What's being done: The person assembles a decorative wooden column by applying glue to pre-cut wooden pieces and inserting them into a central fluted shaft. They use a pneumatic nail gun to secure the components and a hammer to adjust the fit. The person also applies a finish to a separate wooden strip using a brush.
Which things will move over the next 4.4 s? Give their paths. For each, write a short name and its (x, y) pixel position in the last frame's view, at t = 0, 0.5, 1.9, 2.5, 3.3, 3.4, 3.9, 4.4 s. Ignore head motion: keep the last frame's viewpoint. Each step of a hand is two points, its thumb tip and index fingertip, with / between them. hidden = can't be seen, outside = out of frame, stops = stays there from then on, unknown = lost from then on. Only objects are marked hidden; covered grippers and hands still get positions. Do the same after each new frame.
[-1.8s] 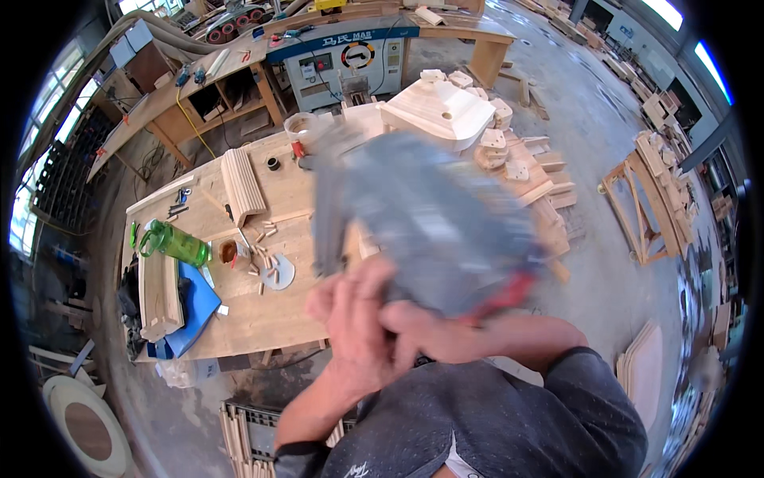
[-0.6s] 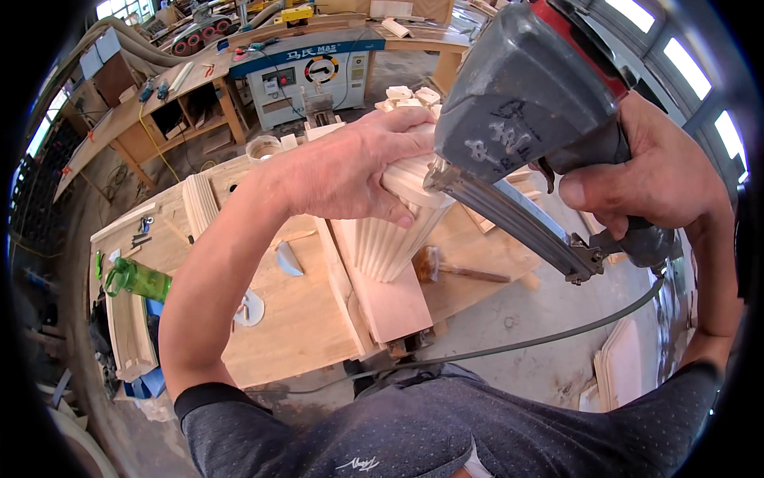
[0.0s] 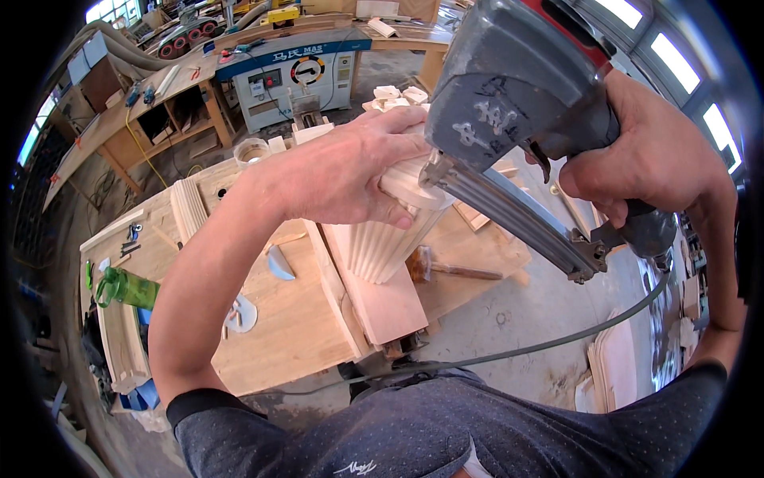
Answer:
gray pneumatic nail gun: (534, 129) (536, 126) (557, 149) (547, 137) (521, 131) (548, 130) (609, 168) (397, 281)
fluted wooden column: (388, 229) (390, 235) (397, 224) (399, 226) (383, 228) (400, 219) (399, 215) (407, 216)
left hand: (397, 214)/(435, 154) (400, 214)/(435, 151) (416, 213)/(447, 133) (414, 209)/(441, 136) (395, 217)/(410, 153) (424, 207)/(443, 147) (418, 214)/(430, 123) (403, 397)/(357, 377)
right hand: (585, 192)/(563, 145) (590, 185)/(555, 142) (603, 192)/(575, 162) (603, 185)/(574, 140) (572, 149)/(527, 104) (607, 168)/(581, 139) (615, 202)/(611, 202) (390, 339)/(392, 340)

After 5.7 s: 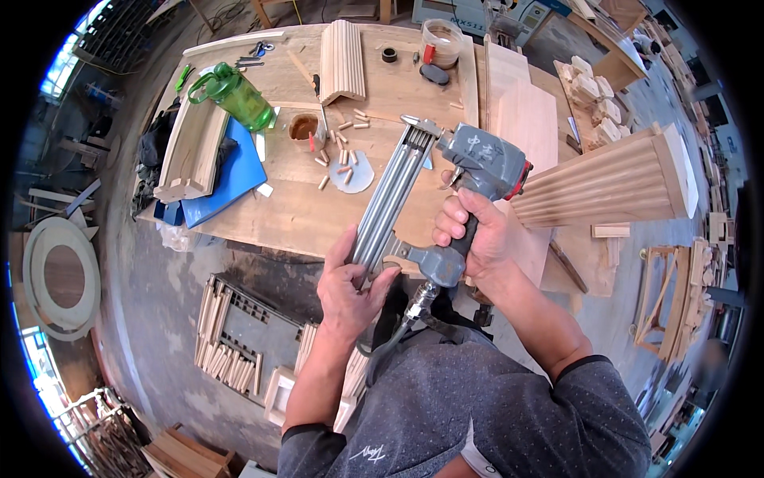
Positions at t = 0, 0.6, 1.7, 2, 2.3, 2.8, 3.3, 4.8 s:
gray pneumatic nail gun: (448, 191) (460, 203) (433, 227) (430, 228) (425, 232) (411, 228) stops
silver strip of nails: (264, 190) (264, 190) (260, 206) (259, 211) (283, 220) (300, 214) (377, 194) (387, 206)
left hand: (397, 269)/(358, 264) (407, 305)/(388, 307) (272, 206)/(276, 190) (285, 229)/(291, 216) (281, 233)/(286, 221) (298, 210)/(299, 205) (378, 198)/(373, 195) (388, 214)/(384, 213)
right hand: (468, 190)/(446, 177) (465, 224)/(447, 201) (447, 220)/(440, 215) (443, 220)/(437, 215) (435, 222)/(429, 217) (420, 227)/(416, 222) stops

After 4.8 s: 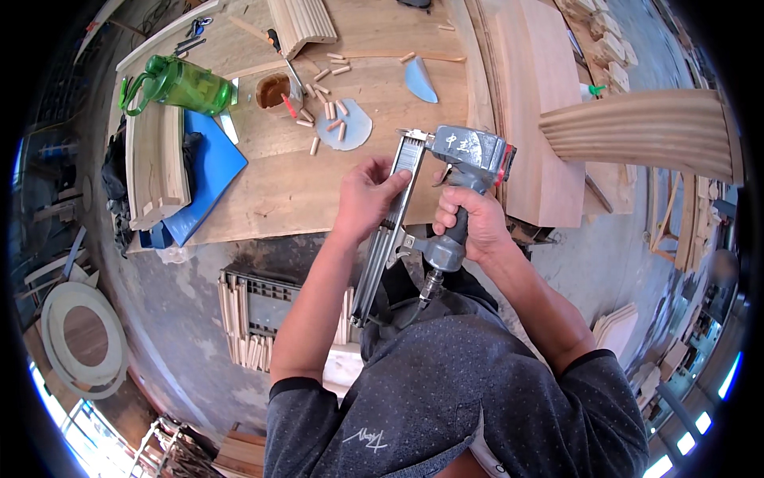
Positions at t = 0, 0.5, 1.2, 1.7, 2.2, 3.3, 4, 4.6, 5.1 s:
gray pneumatic nail gun: (442, 188) (447, 190) (571, 296) hidden hidden hidden hidden (340, 216) (257, 168)
fluted wooden column: (642, 131) (642, 131) (642, 131) (642, 131) (647, 116) (646, 108) (639, 100) stops
left hand: (404, 170)/(397, 168) (403, 160)/(404, 172) (402, 281)/(429, 276) unknown
right hand: (448, 189)/(439, 179) (455, 193)/(446, 182) (545, 287)/(539, 271) unknown

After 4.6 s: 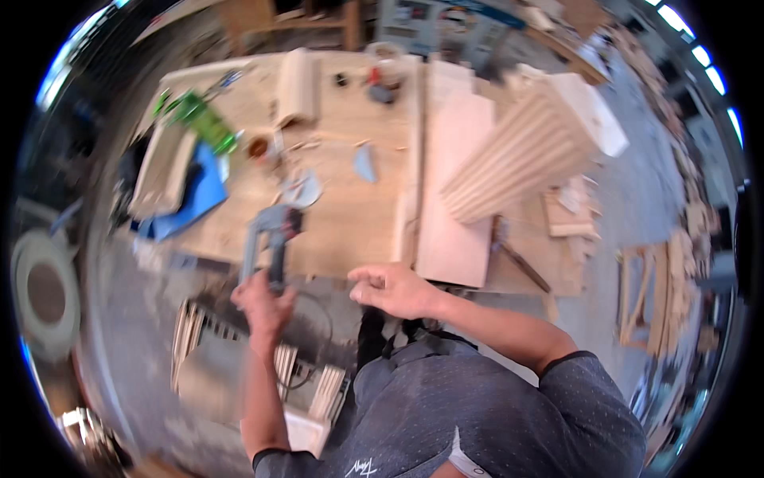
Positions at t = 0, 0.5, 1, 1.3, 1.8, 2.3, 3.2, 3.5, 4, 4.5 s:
gray pneumatic nail gun: (272, 243) (234, 202) (247, 213) stops
fluted wooden column: (531, 146) (531, 146) (526, 154) (487, 220) (544, 132) (446, 151) (462, 152) stops
small rounded wooden block with holes: (572, 200) (572, 200) (572, 200) (572, 200) (572, 200) (572, 200) (511, 218) stops
white glue bottle with green nozzle: (521, 179) (521, 179) (521, 179) (521, 179) (521, 179) (521, 179) (521, 179) (525, 178) (551, 230) (550, 223)
left hand: (289, 290)/(269, 277) (249, 234)/(236, 226) (416, 166)/(417, 171) (465, 164)/(468, 170) (477, 159)/(475, 141) (431, 175)/(418, 158) (445, 222)/(418, 203) (527, 278)/(533, 257) (519, 263)/(514, 235) (517, 263)/(506, 240)
right hand: (356, 293)/(353, 280) (505, 242)/(529, 219) (549, 171)/(514, 182) (536, 181)/(507, 196) (530, 200)/(535, 196) (554, 205)/(557, 197) (509, 210)/(528, 192) (511, 192)/(520, 179) (541, 241)/(540, 236) (542, 227)/(541, 228)

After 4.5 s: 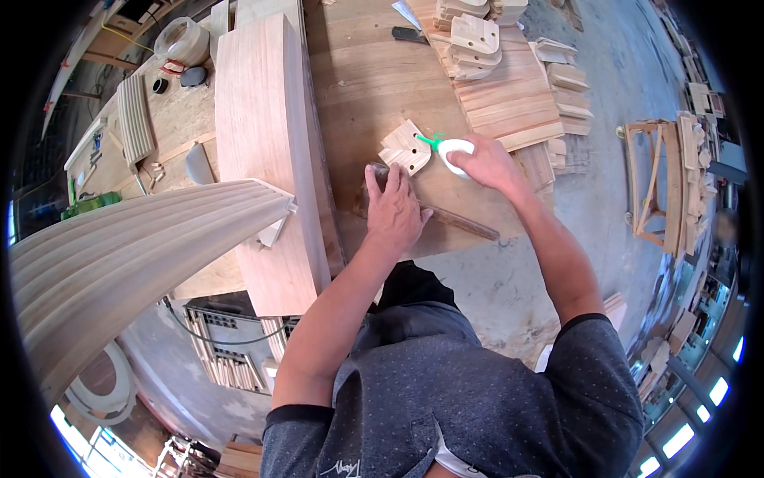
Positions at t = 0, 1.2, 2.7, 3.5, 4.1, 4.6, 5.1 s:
fluted wooden column: (131, 263) (131, 263) (131, 263) (142, 213) (138, 218) (137, 222) (138, 226)
white glue bottle with green nozzle: (455, 154) (458, 157) (464, 183) hidden hidden hidden hidden
left hand: (427, 212)/(406, 182) (424, 212)/(406, 181) (424, 220)/(408, 185) (123, 276)/(81, 227) (113, 256)/(86, 235) (119, 257)/(96, 225) (133, 246)/(101, 218)
right hand: (454, 155)/(459, 150) (457, 158)/(459, 155) (467, 180)/(459, 167) unknown

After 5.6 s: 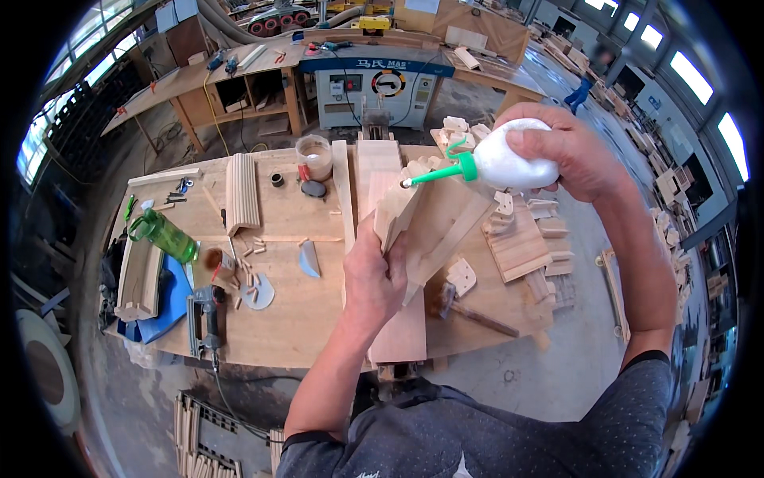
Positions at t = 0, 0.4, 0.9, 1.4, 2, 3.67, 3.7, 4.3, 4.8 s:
fluted wooden column: (427, 223) (428, 222) (422, 219) (414, 235) stops
white glue bottle with green nozzle: (509, 158) (503, 133) (527, 143) (471, 204) (439, 236) stops
amber-headed mallet with wooden handle: (466, 312) (466, 312) (466, 312) (466, 312) hidden (491, 296) (493, 295) (444, 111) (426, 121)
left hand: (398, 239)/(392, 208) (400, 236)/(391, 210) (396, 236)/(389, 212) (306, 293)/(298, 287) (262, 261)/(265, 260) (367, 176)/(362, 173) (368, 176)/(362, 172) (360, 222)/(348, 207) (358, 220)/(350, 210)
right hand: (511, 137)/(497, 133) (494, 122)/(494, 109) (548, 128)/(509, 126) (468, 228)/(464, 223) (478, 274)/(486, 264) (492, 324)/(492, 319) (494, 321)/(493, 316) (536, 197)/(517, 137) (519, 186)/(495, 129)

